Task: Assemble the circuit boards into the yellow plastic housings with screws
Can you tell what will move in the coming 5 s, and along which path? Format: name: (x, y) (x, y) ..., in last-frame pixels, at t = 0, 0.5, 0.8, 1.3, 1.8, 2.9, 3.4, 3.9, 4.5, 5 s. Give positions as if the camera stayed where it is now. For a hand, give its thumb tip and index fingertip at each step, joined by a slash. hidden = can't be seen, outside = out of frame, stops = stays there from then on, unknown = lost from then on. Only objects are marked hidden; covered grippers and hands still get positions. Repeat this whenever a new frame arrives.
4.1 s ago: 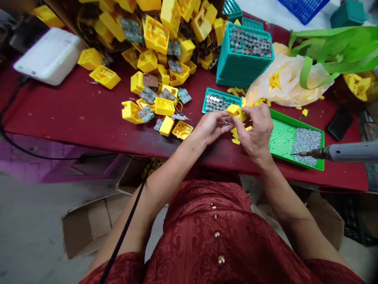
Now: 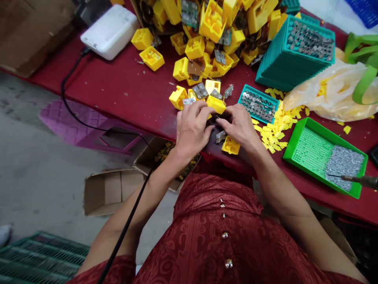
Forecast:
yellow plastic housing: (231, 145) (231, 145) (231, 145) (228, 128) (223, 152) (239, 138) (242, 139) (223, 165) (217, 151) (229, 149)
small wired circuit board: (220, 136) (220, 136) (220, 136) (220, 136) (215, 141) (223, 132) (225, 136) (224, 149) (225, 134) (225, 137)
small round black speaker: hidden hidden (209, 110) (209, 110) (209, 110) (208, 117) (209, 121) (225, 134) (246, 128) (242, 140)
yellow plastic housing: (216, 104) (216, 104) (216, 102) (225, 110) stops
yellow plastic housing: (178, 97) (178, 97) (176, 93) (173, 89) (179, 87) stops
left hand: (209, 124)/(212, 112) (209, 112)/(210, 106) (195, 92)/(191, 88) (193, 95)/(181, 73) (204, 142)/(199, 144) (213, 121)/(209, 109) (210, 123)/(215, 116) (220, 157)/(227, 164) (212, 143)/(221, 147) (229, 145)/(232, 147)
right hand: (218, 121)/(219, 118) (225, 112)/(227, 112) (226, 111)/(228, 105) (223, 138)/(228, 125) (219, 159)/(224, 150) (237, 143)/(238, 135) (239, 144)/(241, 134) (229, 173)/(229, 168) (237, 129)/(238, 125) (245, 139)/(241, 134)

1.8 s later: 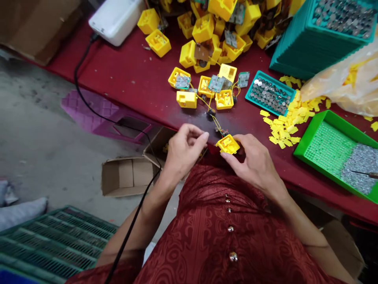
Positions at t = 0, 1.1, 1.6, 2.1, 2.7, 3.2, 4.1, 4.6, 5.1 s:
yellow plastic housing: (228, 144) (246, 131) (249, 132) (227, 157) (221, 142) (234, 141) (242, 146) (243, 148) (248, 162)
small wired circuit board: (221, 133) (229, 123) (232, 127) (231, 141) (230, 126) (234, 129) (248, 127) (253, 134) (261, 141)
small round black speaker: (211, 115) (214, 107) (215, 112) (231, 125) (254, 118) (249, 133) (246, 150) (245, 152) (249, 167)
left hand: (209, 133)/(204, 135) (219, 112)/(216, 98) (216, 113)/(222, 106) (224, 150)/(232, 157) (217, 134)/(226, 139) (234, 136)/(238, 140) (246, 144)/(246, 134) (254, 151)/(246, 140) (259, 166)/(256, 153)
right hand: (224, 151)/(230, 142) (243, 135)/(245, 127) (246, 137)/(248, 126) (233, 165)/(233, 161) (245, 120)/(246, 116) (253, 131)/(249, 127) (249, 151)/(244, 156) (259, 152)/(249, 150) (264, 136)/(256, 149)

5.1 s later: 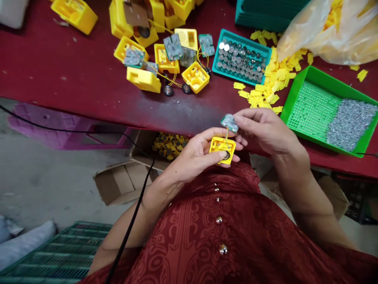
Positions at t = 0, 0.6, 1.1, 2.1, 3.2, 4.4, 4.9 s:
yellow plastic housing: (222, 150) (206, 140) (211, 142) (210, 143) (207, 140) (221, 135) (236, 128)
small wired circuit board: (230, 123) (214, 150) (214, 152) (215, 146) (208, 140) (222, 135) (237, 129)
small round black speaker: (226, 155) (209, 144) (213, 147) hidden hidden hidden hidden
left hand: (235, 152)/(232, 136) (215, 146)/(213, 129) (215, 147)/(220, 130) (219, 158)/(222, 130) (217, 142)/(217, 130) (228, 133)/(227, 123) (240, 129)/(242, 116)
right hand: (232, 116)/(233, 131) (221, 149)/(208, 152) (223, 152)/(213, 152) (223, 140)/(218, 144) (220, 141)/(208, 134) (230, 136)/(226, 136) unknown

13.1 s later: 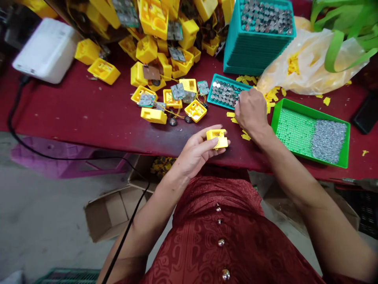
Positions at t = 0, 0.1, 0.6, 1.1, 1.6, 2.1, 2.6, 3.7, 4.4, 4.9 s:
silver button batteries: hidden (241, 98) (214, 133) (217, 135) (215, 134) (213, 134) hidden (210, 134) (214, 135) (215, 135)
left hand: (221, 138)/(222, 128) (222, 139)/(221, 127) (224, 140)/(217, 126) (224, 144)/(221, 127) (223, 143)/(221, 126) (222, 143)/(220, 127) (227, 149)/(223, 130) (217, 137)/(214, 127) (225, 141)/(217, 127) (222, 143)/(218, 127)
right hand: (240, 103)/(238, 100) (239, 102)/(237, 101) (219, 134)/(212, 136) (221, 134)/(213, 135) (220, 132)/(220, 126) (222, 129)/(222, 123) (220, 140)/(215, 139) (245, 109)/(241, 113) (217, 135)/(217, 137) (219, 138)/(223, 138)

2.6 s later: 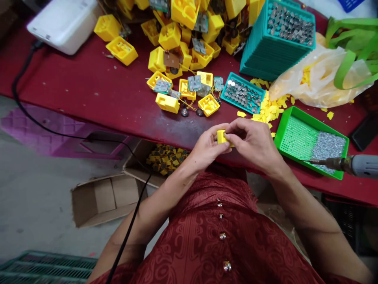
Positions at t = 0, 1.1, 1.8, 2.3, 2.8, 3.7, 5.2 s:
yellow plastic housing: (224, 138) (222, 133) (224, 133) (224, 134) (229, 134) (223, 134) (232, 136)
left hand: (237, 145)/(233, 128) (228, 133)/(225, 123) (235, 137)/(227, 124) (230, 139)/(228, 123) (236, 137)/(234, 127) (229, 135)/(226, 124) (235, 139)/(234, 124)
right hand: (230, 136)/(224, 134) (254, 111)/(249, 115) (227, 131)/(227, 133) (228, 134)/(232, 135) (244, 128)/(247, 127) (247, 119)/(239, 121) (236, 134)/(237, 135)

